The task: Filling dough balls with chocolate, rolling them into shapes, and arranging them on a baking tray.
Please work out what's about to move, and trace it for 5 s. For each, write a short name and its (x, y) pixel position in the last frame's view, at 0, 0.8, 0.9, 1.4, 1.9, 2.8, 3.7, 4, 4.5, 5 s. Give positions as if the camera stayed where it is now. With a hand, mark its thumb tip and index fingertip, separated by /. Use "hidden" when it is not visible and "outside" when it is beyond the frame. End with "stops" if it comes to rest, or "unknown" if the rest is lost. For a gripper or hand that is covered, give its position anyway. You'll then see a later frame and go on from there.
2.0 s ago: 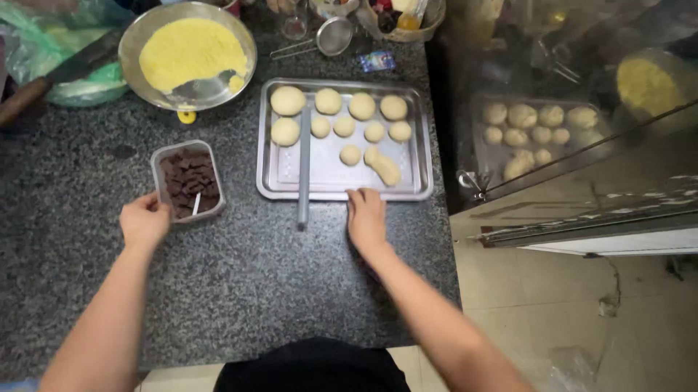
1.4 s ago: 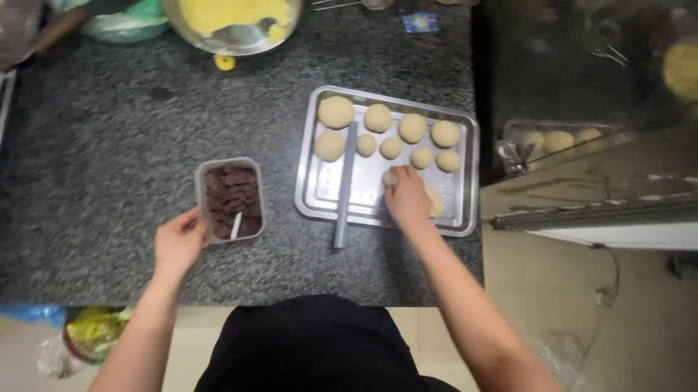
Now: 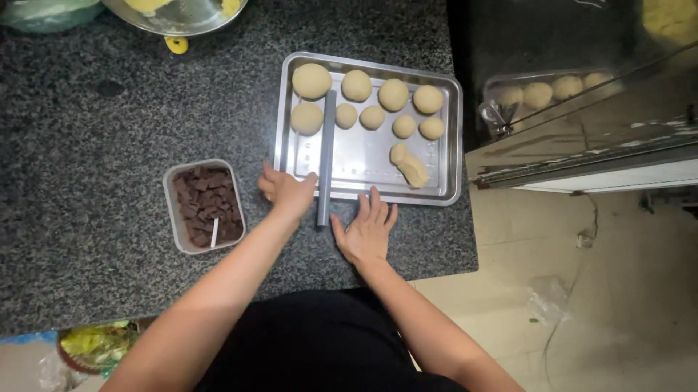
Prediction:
small dough ball: hidden (282, 214) (240, 238) (100, 280) (106, 269) (146, 233) (133, 230) (134, 227) (143, 224) (141, 222)
dark chocolate piece: hidden hidden hidden hidden hidden (193, 191) (149, 225) (140, 219) stops
dark chocolate piece: hidden hidden hidden hidden hidden hidden hidden hidden (124, 221) (139, 199)
left hand: (316, 176)/(267, 166) (263, 208)/(290, 216) (241, 208)/(263, 210) (100, 263)/(118, 254) (104, 257)/(116, 242) (127, 226)/(154, 215) (125, 225)/(153, 209) (116, 217)/(148, 207) (112, 209)/(150, 201) (107, 212)/(147, 200)
right hand: (332, 219)/(362, 195) (289, 240)/(274, 235) (239, 274)/(226, 274) (208, 232)/(210, 228) (169, 207)/(176, 184) (186, 202)/(196, 186) (138, 237)/(136, 205) (182, 221)/(187, 198) (119, 233)/(121, 214) (143, 211)/(144, 191)

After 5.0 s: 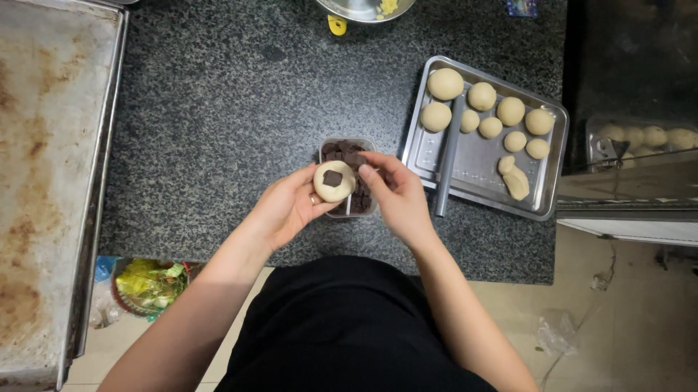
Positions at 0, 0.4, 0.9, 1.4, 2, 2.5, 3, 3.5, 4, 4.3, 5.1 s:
small dough ball: (334, 181) (333, 181) (313, 177) (307, 177) (317, 185) (330, 189) (333, 189) (327, 187) (335, 192) (335, 194) (333, 204)
dark chocolate piece: (333, 179) (332, 179) (313, 177) (305, 177) (316, 184) (329, 189) (329, 188) (328, 188) (336, 193) hidden hidden
dark chocolate piece: (356, 161) (351, 162) (384, 163) (366, 178) (357, 178) (338, 190) hidden hidden hidden hidden hidden
left hand: (310, 166)/(331, 163) (315, 167)/(330, 161) (305, 170)/(309, 160) (295, 167)/(305, 163) (300, 170)/(315, 169) (317, 173)/(329, 167) (337, 183)/(337, 170) (324, 182)/(327, 169) (334, 189)/(337, 173) (336, 191)/(337, 170) (323, 208)/(331, 161)
right hand: (360, 172)/(358, 155) (355, 173)/(355, 155) (387, 170)/(390, 160) (366, 187)/(369, 177) (359, 177)/(359, 177) (348, 192)/(345, 194) (343, 190)/(344, 188) (359, 184)/(353, 174) (344, 211)/(349, 183) (345, 208)/(349, 198) (336, 216)/(340, 196)

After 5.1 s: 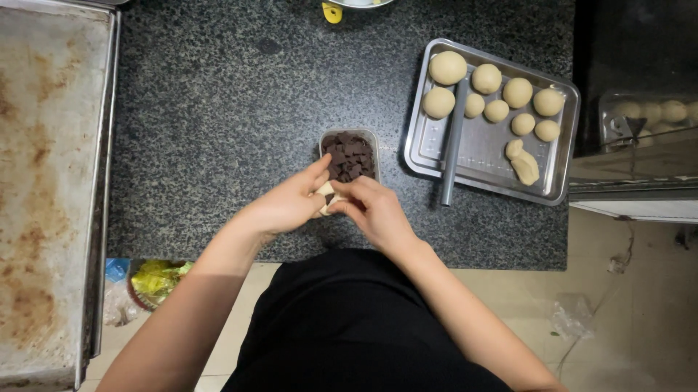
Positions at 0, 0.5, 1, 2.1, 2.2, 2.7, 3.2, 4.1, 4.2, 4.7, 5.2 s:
left hand: (318, 201)/(324, 153) (316, 156)/(338, 165) (327, 161)/(336, 188) (305, 144)/(343, 185) (308, 147)/(341, 188) (307, 148)/(325, 213) (319, 149)/(330, 204) (325, 151)/(334, 198) (325, 152)/(333, 205) (328, 144)/(340, 205) (344, 166)/(353, 202)
right hand: (330, 209)/(333, 189) (329, 206)/(340, 160) (337, 195)/(336, 196) (333, 196)/(343, 191) (335, 196)/(349, 187) (326, 213)/(338, 193) (328, 207)/(344, 185) (330, 201)/(345, 178) (332, 200)/(345, 188) (334, 196)/(341, 189) (324, 215)/(349, 154)

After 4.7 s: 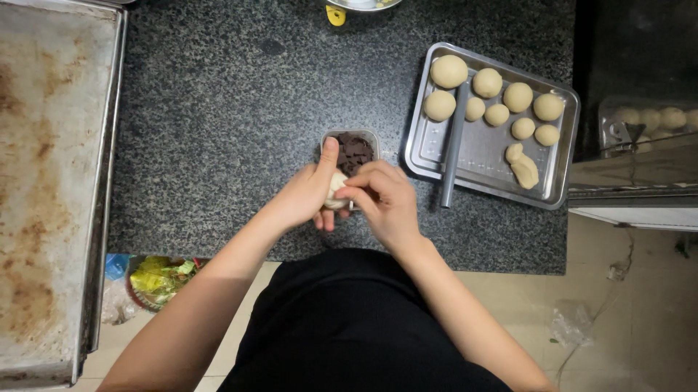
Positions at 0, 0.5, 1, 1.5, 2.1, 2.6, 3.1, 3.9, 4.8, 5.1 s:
clear plastic tub of chocolate pieces: (350, 171) (350, 171) (350, 171) (350, 171) (350, 171) (357, 170) (349, 164) (355, 156) stops
small dough ball: (337, 191) (343, 196) (249, 156) (234, 142) (230, 138) stops
small dough ball: (474, 109) (474, 109) (474, 109) (474, 109) (481, 110) (414, 194) hidden hidden (332, 197) (301, 187)
left hand: (333, 140)/(344, 202) (348, 162)/(356, 199) (268, 158)/(256, 144) (254, 139)/(235, 130) (345, 188)/(350, 173) (331, 177)/(322, 173) (310, 167)/(301, 170) (298, 184)/(292, 178) (334, 176)/(338, 180) (303, 185)/(295, 169)
right hand: (338, 192)/(345, 185) (327, 210)/(353, 151) (351, 196)/(368, 166) (437, 170)/(440, 161) (473, 124)/(479, 101) (411, 206)/(417, 184) (378, 195)/(387, 171) (368, 199)/(380, 177) (329, 222)/(328, 216) (345, 168)/(347, 168)

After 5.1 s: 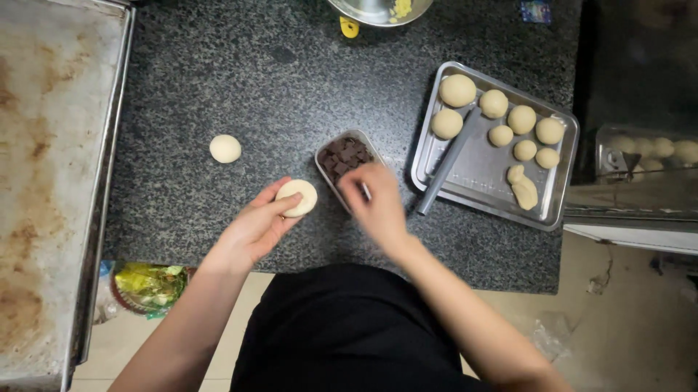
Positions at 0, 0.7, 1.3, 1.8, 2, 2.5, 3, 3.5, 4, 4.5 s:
small dough ball: (296, 198) (289, 176) (278, 182) (279, 183) (280, 182) (290, 182) (338, 180) (310, 189) stops
dark chocolate piece: hidden hidden hidden hidden hidden (343, 165) (339, 181) (307, 188) stops
left hand: (298, 197)/(290, 180) (287, 170)/(288, 164) (279, 175)/(281, 169) (277, 175)/(281, 170) (276, 174)/(283, 169) (281, 174)/(293, 170) (332, 165)/(341, 166) (318, 190)/(310, 182) (316, 190)/(306, 180) (312, 180)/(311, 179)
right hand: (342, 183)/(343, 183) (353, 169)/(363, 148) (344, 166)/(343, 158) (329, 171)/(339, 152) (329, 172)/(342, 160) (332, 167)/(345, 158) (337, 192)/(346, 176) (366, 176)/(374, 165) (347, 157)/(362, 146) (354, 156)/(365, 152)

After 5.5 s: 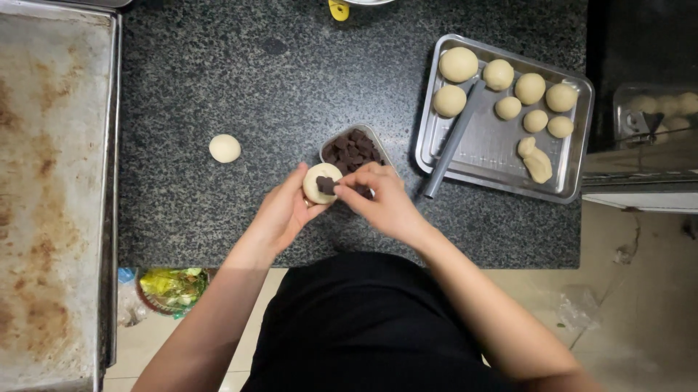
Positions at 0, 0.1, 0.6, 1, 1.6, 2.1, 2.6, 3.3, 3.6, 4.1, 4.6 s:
small dough ball: (323, 184) (325, 184) (327, 187) (327, 190) (333, 198) (335, 206) (332, 207) (335, 196) (337, 200) (331, 207) (334, 201)
dark chocolate piece: (329, 188) (329, 189) (331, 189) (330, 192) (334, 198) (333, 206) (333, 207) hidden hidden hidden hidden
left hand: (300, 164)/(320, 169) (303, 164)/(323, 169) (329, 186)/(331, 172) (327, 190)/(333, 175) (334, 196)/(335, 176) (327, 203)/(334, 175) (319, 190)/(322, 162) (323, 172)/(340, 178) (326, 168)/(346, 192) (321, 163)/(343, 203) (311, 161)/(336, 209)
right hand: (340, 193)/(340, 189) (339, 194)/(340, 190) (338, 192)/(341, 186) (348, 219)/(351, 165) (336, 211)/(344, 184) (332, 221)/(345, 202) (338, 219)/(348, 209) (336, 205)/(348, 189) (339, 202)/(345, 197) stops

